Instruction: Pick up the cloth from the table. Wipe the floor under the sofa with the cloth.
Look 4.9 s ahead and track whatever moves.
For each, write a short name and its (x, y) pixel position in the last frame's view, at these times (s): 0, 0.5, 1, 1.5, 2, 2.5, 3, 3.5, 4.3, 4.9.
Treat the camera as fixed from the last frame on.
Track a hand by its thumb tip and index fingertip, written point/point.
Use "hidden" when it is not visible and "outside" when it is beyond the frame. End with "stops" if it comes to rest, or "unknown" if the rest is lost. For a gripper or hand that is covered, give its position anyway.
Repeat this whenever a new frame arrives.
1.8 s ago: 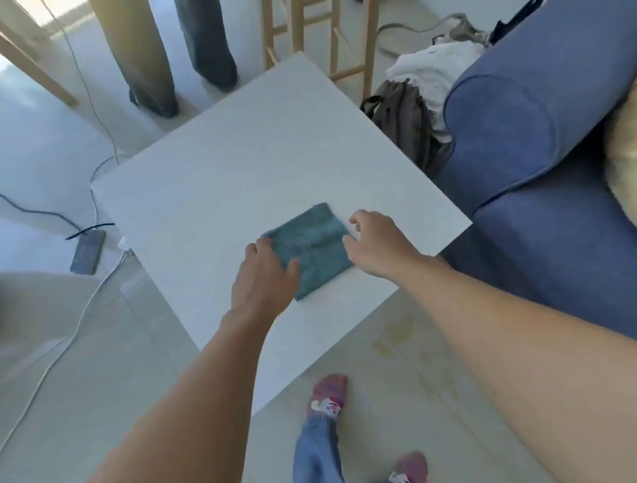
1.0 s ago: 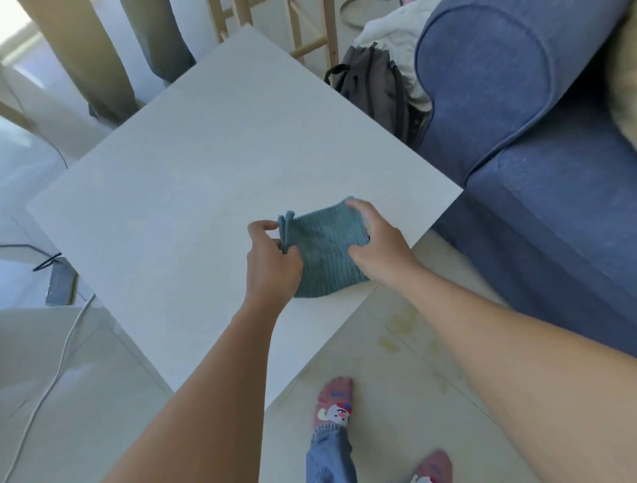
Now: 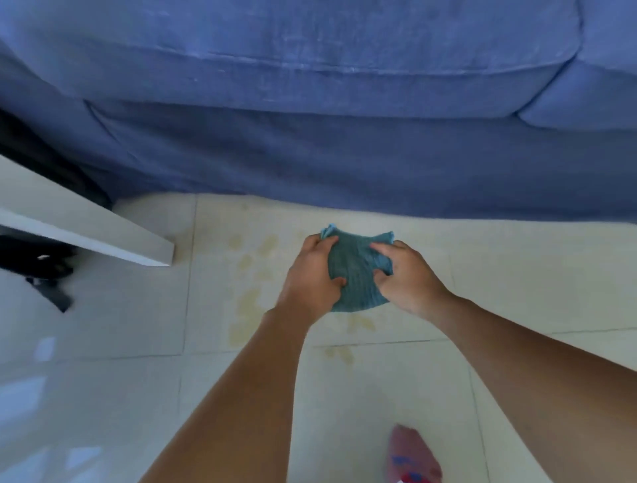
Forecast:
folded teal cloth: (355, 270) (401, 244) (407, 257) (447, 282) (498, 269) (390, 247) (386, 246) (382, 265) (393, 325) (378, 308)
left hand: (343, 278)/(335, 235) (387, 251)/(387, 225) (364, 244)/(367, 221) (405, 270)/(395, 230) (399, 287)/(401, 233) (355, 275)/(357, 226) (320, 276)/(333, 235) (292, 309)/(329, 247) (260, 323)/(302, 262) (258, 322)/(292, 262)
right hand: (378, 270)/(372, 245) (416, 251)/(415, 227) (387, 258)/(393, 231) (427, 281)/(436, 253) (475, 256)/(506, 243) (369, 247)/(377, 218) (365, 247)/(374, 219) (360, 266)/(365, 237) (370, 315)/(400, 298) (353, 300)/(380, 278)

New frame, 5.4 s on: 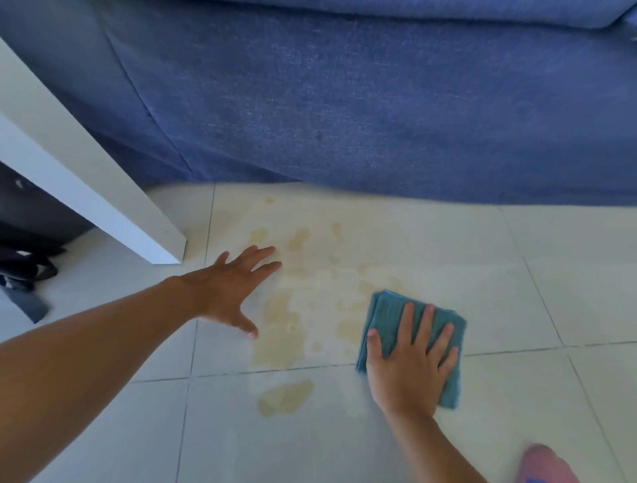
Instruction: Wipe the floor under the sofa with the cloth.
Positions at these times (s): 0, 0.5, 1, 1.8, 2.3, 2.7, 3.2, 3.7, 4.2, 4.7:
folded teal cloth: (412, 348) (381, 382) (351, 402) (297, 396) (291, 390) (286, 389) (282, 384) (268, 383) (265, 379) (348, 368)
left hand: (259, 335)/(281, 258) (241, 354)/(257, 266) (229, 356)/(260, 265) (212, 358)/(253, 266) (199, 365)/(240, 267) (200, 369)/(242, 272) (198, 369)/(235, 270) (199, 368)/(231, 272) (207, 361)/(230, 266) (238, 325)/(237, 253)
right hand: (373, 335)/(408, 313) (338, 370)/(378, 342) (309, 407)/(345, 361) (252, 413)/(277, 356) (245, 413)/(266, 353) (233, 413)/(258, 352) (237, 417)/(253, 354) (220, 406)/(244, 346) (229, 409)/(236, 349) (309, 388)/(326, 339)

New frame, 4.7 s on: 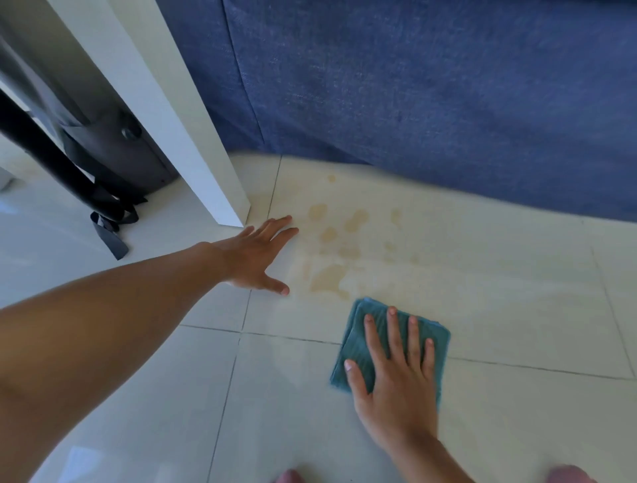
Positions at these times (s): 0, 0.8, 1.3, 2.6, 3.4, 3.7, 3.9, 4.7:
folded teal cloth: (391, 354) (435, 332) (440, 292) (341, 191) (376, 224) (391, 308) (387, 332) (367, 254)
left hand: (290, 293)/(296, 225) (281, 316)/(294, 230) (279, 312)/(287, 226) (279, 309)/(281, 225) (280, 310)/(282, 225) (284, 314)/(279, 226) (287, 316)/(279, 226) (262, 283)/(256, 254)
right hand: (350, 365)/(371, 322) (401, 326)/(429, 298) (414, 282)/(437, 250) (319, 193)/(319, 162) (352, 226)/(355, 193) (359, 304)/(379, 274) (354, 331)/(378, 295) (339, 258)/(354, 225)

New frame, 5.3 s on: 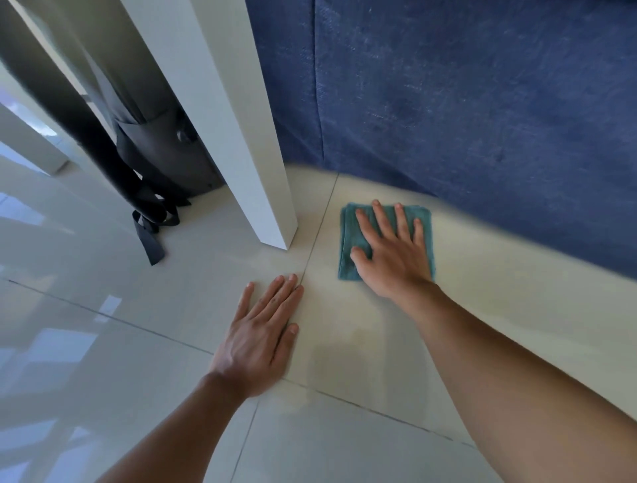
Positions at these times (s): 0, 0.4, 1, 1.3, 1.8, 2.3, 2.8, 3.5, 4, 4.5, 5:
folded teal cloth: (386, 243) (403, 297) (372, 330) (400, 350) (392, 365) (536, 371) (328, 395) (367, 319) (451, 430) (417, 462) (455, 330)
left hand: (292, 320)/(298, 285) (296, 322)/(298, 283) (291, 318)/(297, 286) (288, 316)/(298, 285) (297, 322)/(297, 284) (298, 321)/(297, 284) (280, 308)/(283, 278) (283, 311)/(283, 278) (289, 313)/(286, 281) (297, 319)/(284, 280) (299, 321)/(285, 278)
right hand: (359, 245)/(365, 209) (371, 303)/(376, 259) (334, 326)/(354, 285) (366, 346)/(383, 303) (355, 359)/(380, 316) (504, 352)/(535, 323) (286, 409)/(302, 351) (330, 328)/(344, 278) (403, 411)/(445, 376) (363, 481)/(389, 413) (409, 321)/(442, 284)

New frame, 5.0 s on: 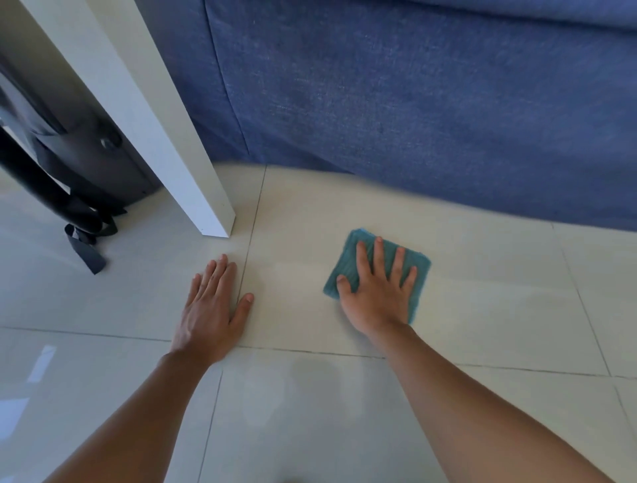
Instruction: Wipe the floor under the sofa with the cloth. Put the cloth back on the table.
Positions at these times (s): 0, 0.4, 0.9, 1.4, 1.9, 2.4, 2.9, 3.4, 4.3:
folded teal cloth: (378, 275) (342, 289) (347, 290) (342, 291) (341, 293) (341, 293) (339, 296) (334, 297) hidden
left hand: (247, 293)/(230, 262) (286, 283)/(278, 268) (322, 277)/(312, 248) (312, 281)/(320, 259) (318, 284)/(324, 259) (320, 282)/(320, 255) (311, 286)/(323, 275) (318, 293)/(322, 269) unknown
right hand: (341, 275)/(363, 242) (354, 282)/(359, 263) (371, 291)/(382, 291) (367, 293)/(383, 274) (352, 297)/(354, 274) (380, 289)/(383, 256) (384, 277)/(386, 253) (350, 292)/(346, 280) unknown

